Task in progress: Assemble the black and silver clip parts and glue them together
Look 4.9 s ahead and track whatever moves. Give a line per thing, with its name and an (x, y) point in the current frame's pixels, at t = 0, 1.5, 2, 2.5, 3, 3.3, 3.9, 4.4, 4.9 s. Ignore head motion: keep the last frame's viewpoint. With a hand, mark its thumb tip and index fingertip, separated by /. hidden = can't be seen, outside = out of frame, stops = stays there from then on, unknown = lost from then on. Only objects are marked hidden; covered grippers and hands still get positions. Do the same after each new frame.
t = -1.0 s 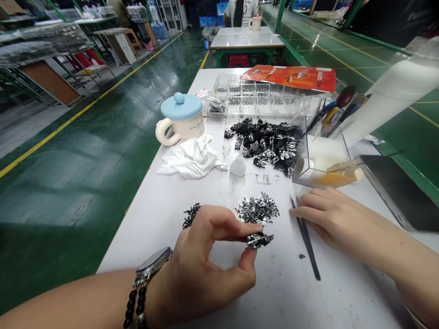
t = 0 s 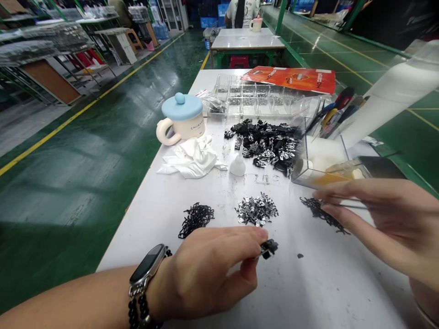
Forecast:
black and silver clip assembly: (268, 248) (272, 256) (271, 264) (270, 257) (264, 257) (260, 254) (259, 254) (256, 234) (257, 236)
black tweezers: (370, 207) hidden hidden (315, 278) (301, 278) (298, 277) (285, 280) (337, 247) (331, 249)
left hand: (250, 258)/(270, 245) (255, 271)/(275, 261) (254, 271)/(270, 255) (252, 267)/(272, 255) (253, 264)/(269, 257) (253, 262)/(267, 247) (250, 260)/(265, 247) (252, 243)/(235, 214) (258, 240)/(235, 215)
right hand: (337, 210)/(335, 198) (300, 245)/(311, 246) (314, 280)/(323, 285) (315, 266)/(304, 262) (269, 259)/(269, 259) (267, 253)/(266, 257) (276, 259)/(266, 264) (347, 244)/(324, 224) (308, 237)/(327, 252)

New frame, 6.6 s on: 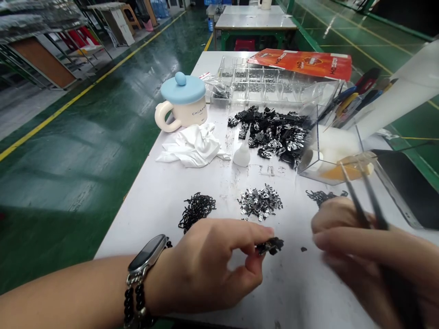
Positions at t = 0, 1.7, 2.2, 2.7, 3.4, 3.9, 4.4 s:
black and silver clip assembly: (270, 246) (267, 242) (268, 241) (267, 244) (267, 240) (266, 237) (266, 235)
black tweezers: hidden hidden (312, 227) (312, 227) (312, 227) (322, 235) (343, 253)
left hand: (257, 256)/(267, 241) (266, 248)/(241, 217) (264, 241)/(238, 213) (264, 247)/(239, 213) (263, 245)/(239, 215) (264, 239)/(237, 212) (263, 236)/(237, 212)

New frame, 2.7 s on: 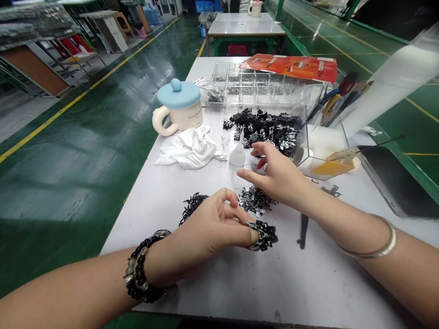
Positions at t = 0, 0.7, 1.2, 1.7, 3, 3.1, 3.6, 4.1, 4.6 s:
black and silver clip assembly: (263, 235) (261, 230) (261, 229) (262, 227) (260, 226) (260, 226) (258, 225) (256, 228) (258, 231)
black tweezers: (305, 222) (305, 222) (311, 226) (325, 233) (339, 225) (340, 224) (307, 222) (316, 230) (316, 230)
left hand: (259, 237)/(236, 208) (258, 235)/(236, 209) (259, 230)/(234, 208) (259, 228)/(234, 208) (258, 230)/(232, 208) (257, 229)/(232, 207) (252, 233)/(234, 212) (244, 238)/(236, 229) (244, 239)/(243, 238)
right hand: (239, 174)/(251, 148) (322, 218)/(301, 207) unknown

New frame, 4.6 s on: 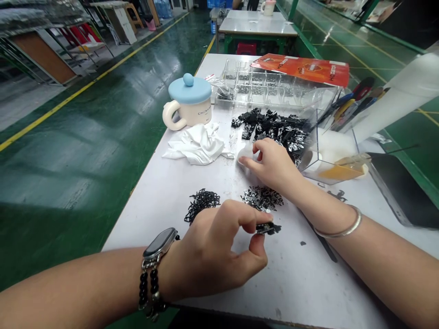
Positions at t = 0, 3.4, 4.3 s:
black and silver clip assembly: (268, 228) (263, 221) (274, 232)
left hand: (253, 235)/(255, 233) (251, 230)/(253, 212) (272, 235)/(251, 204)

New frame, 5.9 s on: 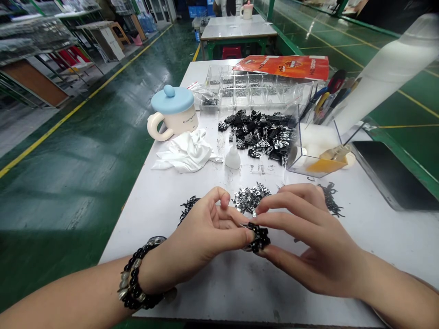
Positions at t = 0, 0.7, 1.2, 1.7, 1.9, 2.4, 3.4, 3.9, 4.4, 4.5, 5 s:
black and silver clip assembly: (257, 238) (261, 238) (262, 235) (260, 236) (261, 233) (265, 229) hidden hidden hidden (293, 307) (291, 306)
small black clip part: hidden hidden hidden hidden hidden hidden hidden hidden (207, 207) (207, 207) (216, 199)
left hand: (256, 232)/(228, 209) (258, 234)/(236, 208) (259, 233)/(242, 208) (257, 237)/(229, 214) (257, 233)/(234, 211) (257, 231)/(248, 208) unknown
right hand: (264, 239)/(257, 229) (266, 241)/(260, 227) (266, 241)/(265, 227) (266, 241)/(263, 227) (265, 238)/(263, 224) (268, 240)/(264, 217) (245, 211)/(240, 215) (209, 208)/(212, 212) (218, 205)/(215, 207) (215, 206)/(211, 210) (222, 201)/(225, 206)

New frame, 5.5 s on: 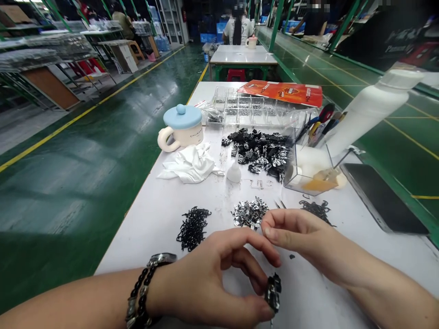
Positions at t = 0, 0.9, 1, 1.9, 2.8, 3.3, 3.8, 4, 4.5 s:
black and silver clip assembly: (273, 294) (257, 293) (261, 278) (266, 266) (268, 273) (270, 290) (272, 288) (269, 273) (269, 266)
small black clip part: (264, 230) (275, 235) (277, 235) (271, 249) (272, 256) hidden hidden hidden hidden
left hand: (271, 326)/(278, 268) (243, 293)/(276, 249) (254, 283)/(270, 239) (264, 272)/(267, 249) (265, 283)/(270, 252) (267, 307)/(269, 275) (270, 293)/(273, 269) (267, 270)/(274, 256) (269, 266)/(276, 251)
right hand: (263, 231)/(269, 243) (276, 244)/(276, 249) (285, 232)/(285, 241) (284, 246)/(282, 256) (287, 260)/(282, 259) (274, 282)/(263, 277) (277, 286)/(259, 268) (349, 224)/(332, 199) (335, 231)/(334, 237)

